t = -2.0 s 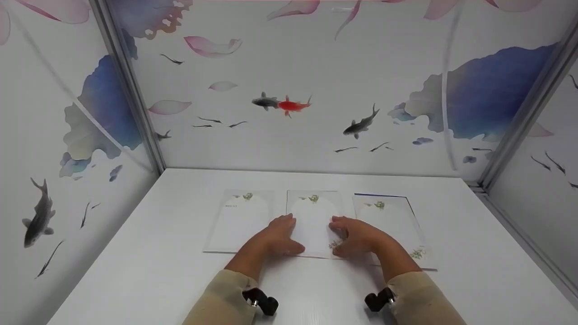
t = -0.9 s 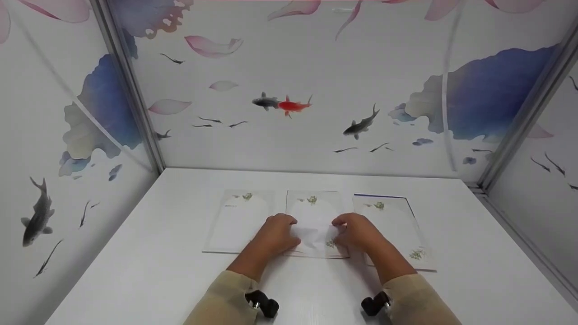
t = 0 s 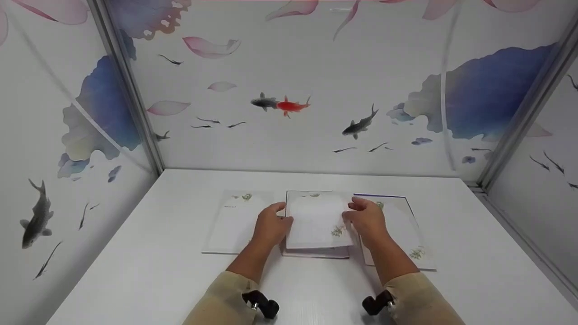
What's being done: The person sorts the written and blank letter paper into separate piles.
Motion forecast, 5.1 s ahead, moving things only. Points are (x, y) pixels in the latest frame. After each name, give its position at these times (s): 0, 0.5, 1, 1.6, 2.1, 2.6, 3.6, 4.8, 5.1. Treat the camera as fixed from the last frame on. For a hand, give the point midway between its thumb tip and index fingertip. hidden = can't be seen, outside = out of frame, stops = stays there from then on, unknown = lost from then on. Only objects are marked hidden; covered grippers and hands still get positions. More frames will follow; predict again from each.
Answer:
blank cream floral letter paper: (318, 219) (317, 223) (318, 223) (354, 209) (391, 217) (388, 226) stops
left hand: (293, 211) (293, 227) (292, 220) (327, 217) (366, 230) (365, 233) (363, 228) (296, 203) (297, 209)
right hand: (351, 207) (348, 222) (349, 221) (386, 212) (423, 219) (421, 226) (410, 217) (344, 202) (341, 210)

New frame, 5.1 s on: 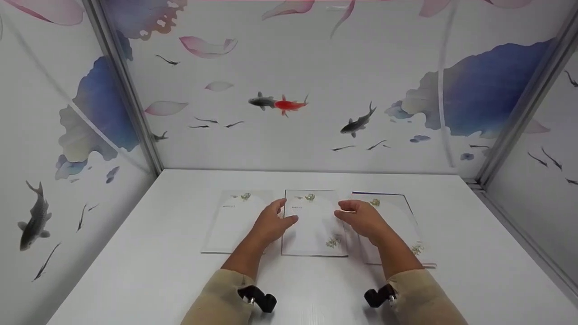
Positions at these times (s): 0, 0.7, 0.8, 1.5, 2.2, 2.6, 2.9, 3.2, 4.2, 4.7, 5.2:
written cream floral letter paper: (314, 221) (314, 221) (314, 221) (312, 221) (313, 220) (312, 220) (312, 218) (312, 216) (255, 215) (241, 222) (238, 221)
left hand: (296, 208) (303, 223) (304, 227) (305, 234) (301, 229) (292, 220) (289, 220) (287, 216) (232, 215) (216, 220) (216, 212)
right hand: (340, 208) (332, 225) (330, 229) (330, 236) (335, 231) (346, 223) (345, 221) (344, 217) (289, 215) (273, 223) (274, 220)

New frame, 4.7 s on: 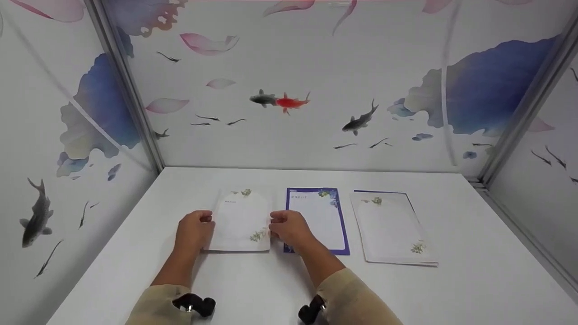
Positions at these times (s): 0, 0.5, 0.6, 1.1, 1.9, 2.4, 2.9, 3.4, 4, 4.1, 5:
left hand: (217, 217) (217, 210) (223, 206) (268, 203) (302, 214) (305, 233) (305, 233) (305, 231) (304, 224) (301, 219) (290, 210)
right hand: (274, 221) (275, 218) (277, 216) (312, 208) (335, 215) (334, 238) (334, 237) (337, 232) (338, 226) (341, 220) (346, 208)

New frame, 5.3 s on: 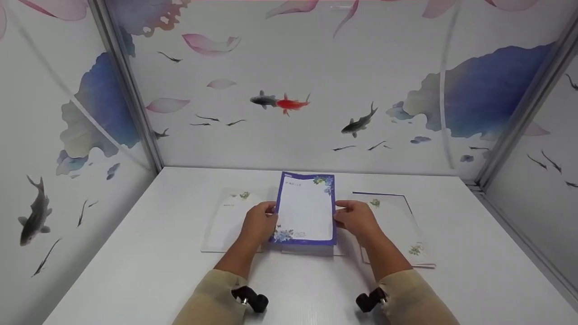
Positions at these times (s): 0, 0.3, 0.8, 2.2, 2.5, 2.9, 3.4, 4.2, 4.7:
blue-bordered letter paper: (305, 208) (288, 204) (249, 210) (238, 221) stops
left hand: (280, 208) (264, 206) (225, 213) (240, 204) (266, 203) (295, 202) (306, 213) (308, 234) (302, 228)
right hand: (340, 208) (323, 206) (284, 210) (285, 209) (307, 205) (338, 204) (334, 217) (332, 236) (336, 231)

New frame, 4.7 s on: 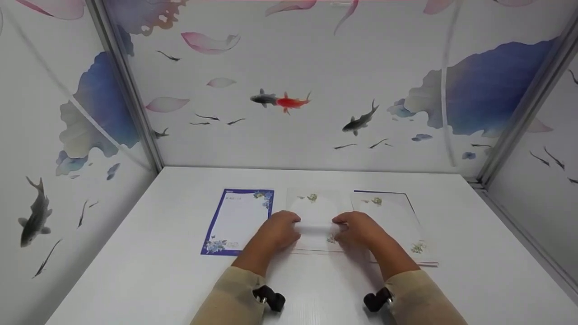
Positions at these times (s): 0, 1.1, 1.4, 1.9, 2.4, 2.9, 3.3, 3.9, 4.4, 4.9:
blank cream floral letter paper: (315, 221) (317, 222) (320, 220) (343, 217) (386, 221) (394, 229) stops
left hand: (303, 227) (294, 218) (295, 215) (316, 212) (354, 221) (367, 226) (366, 225) (349, 213) (312, 205) (300, 206)
right hand: (338, 229) (348, 219) (350, 215) (375, 210) (417, 220) (427, 226) (427, 221) (398, 212) (360, 205) (345, 209)

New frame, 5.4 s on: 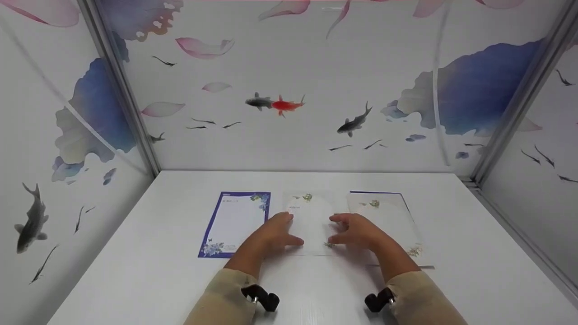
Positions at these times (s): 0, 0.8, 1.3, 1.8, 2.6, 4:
written cream floral letter paper: (312, 222) (312, 223) (313, 223) (314, 225) (308, 220) (238, 222)
left hand: (302, 228) (299, 229) (297, 226) (293, 221) (284, 214) (214, 218)
right hand: (332, 230) (333, 233) (338, 230) (341, 226) (340, 217) (271, 222)

